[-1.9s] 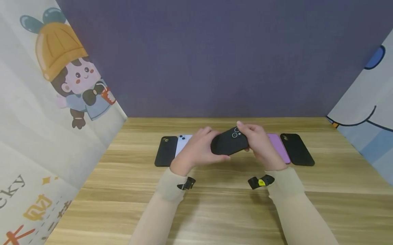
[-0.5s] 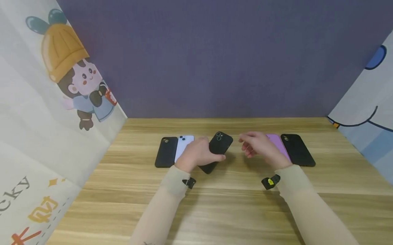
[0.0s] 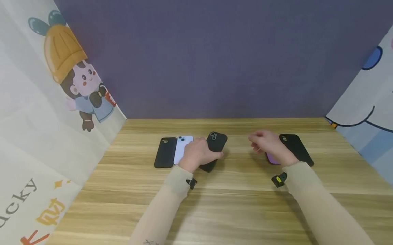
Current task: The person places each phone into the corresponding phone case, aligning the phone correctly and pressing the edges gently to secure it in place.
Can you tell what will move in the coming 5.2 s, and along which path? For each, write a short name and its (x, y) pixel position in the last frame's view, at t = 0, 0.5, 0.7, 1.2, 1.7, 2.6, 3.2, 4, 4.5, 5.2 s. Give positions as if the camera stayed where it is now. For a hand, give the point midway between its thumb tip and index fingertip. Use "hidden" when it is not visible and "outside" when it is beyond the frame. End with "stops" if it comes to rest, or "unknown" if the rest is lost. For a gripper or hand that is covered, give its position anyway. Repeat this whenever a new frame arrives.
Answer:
left hand: (216, 153) (213, 154) (212, 154) (214, 157) (214, 157) (212, 154) (213, 155) (213, 154) (214, 154) (253, 155)
right hand: (251, 138) (261, 139) (264, 141) (274, 144) (279, 144) (279, 151) stops

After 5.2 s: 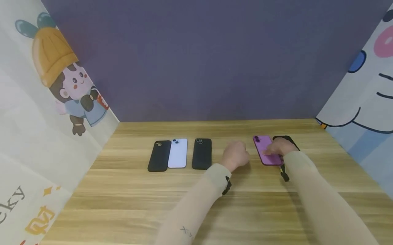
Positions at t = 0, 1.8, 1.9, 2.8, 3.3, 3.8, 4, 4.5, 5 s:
pink phone: (267, 150) (261, 151) (261, 151) (260, 150) (256, 148) (246, 142) (242, 140) (233, 139) (226, 143)
left hand: (246, 156) (260, 153) (259, 154) (255, 157) (255, 155) (245, 149) (240, 147) (230, 139) (225, 139)
right hand: (274, 150) (268, 155) (267, 155) (273, 149) (262, 154) (254, 147) (251, 145) (241, 144) (234, 146)

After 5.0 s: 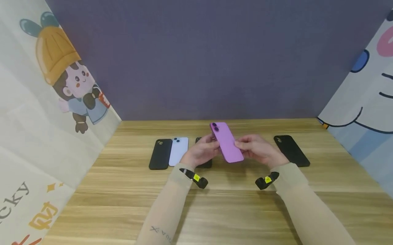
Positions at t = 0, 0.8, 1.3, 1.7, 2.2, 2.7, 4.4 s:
pink phone: (227, 142) (218, 141) (215, 140) (214, 139) (213, 139) (214, 140) (219, 141)
left hand: (226, 138) (218, 136) (215, 134) (214, 133) (214, 133) (215, 134) (219, 135)
right hand: (235, 145) (228, 146) (231, 148) (237, 146) (249, 140) (261, 140) unknown

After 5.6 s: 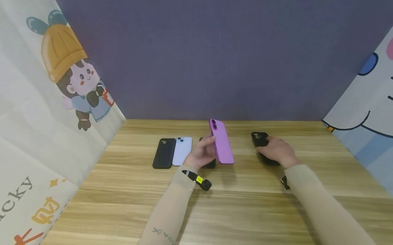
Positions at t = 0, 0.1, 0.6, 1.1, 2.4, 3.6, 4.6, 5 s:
black phone case: (266, 148) (263, 148) (254, 146) (247, 143) (237, 136) (229, 138) (225, 141) (225, 141)
right hand: (265, 143) (262, 143) (254, 142) (246, 137) (239, 130) (230, 134) (227, 136) (226, 136)

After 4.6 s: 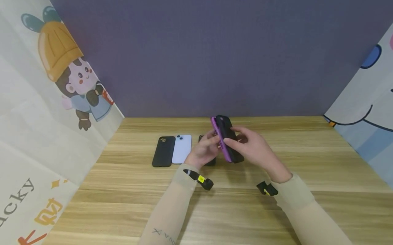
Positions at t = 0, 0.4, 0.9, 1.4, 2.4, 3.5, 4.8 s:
pink phone: (224, 140) (225, 140) (225, 140) (225, 140) (224, 139) (217, 134) (217, 132)
black phone case: (230, 139) (229, 139) (229, 139) (229, 139) (227, 138) (220, 134) (219, 131)
left hand: (225, 132) (227, 132) (227, 132) (227, 133) (225, 132) (216, 127) (216, 127)
right hand: (230, 133) (229, 134) (229, 134) (228, 135) (230, 135) (233, 146) (231, 146)

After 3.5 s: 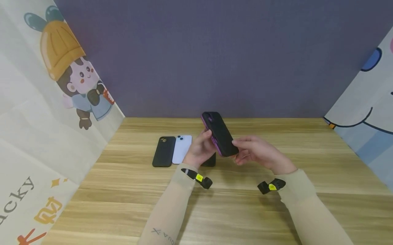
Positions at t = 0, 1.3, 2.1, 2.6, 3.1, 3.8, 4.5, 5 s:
pink phone: (218, 135) (218, 132) (220, 128) (228, 122) stops
black phone case: (220, 134) (219, 132) (222, 127) (228, 121) stops
left hand: (217, 127) (216, 128) (217, 126) (221, 130) (223, 132) (225, 136) stops
right hand: (233, 147) (232, 146) (234, 141) (240, 136) (243, 133) (241, 134) (239, 137) (240, 137)

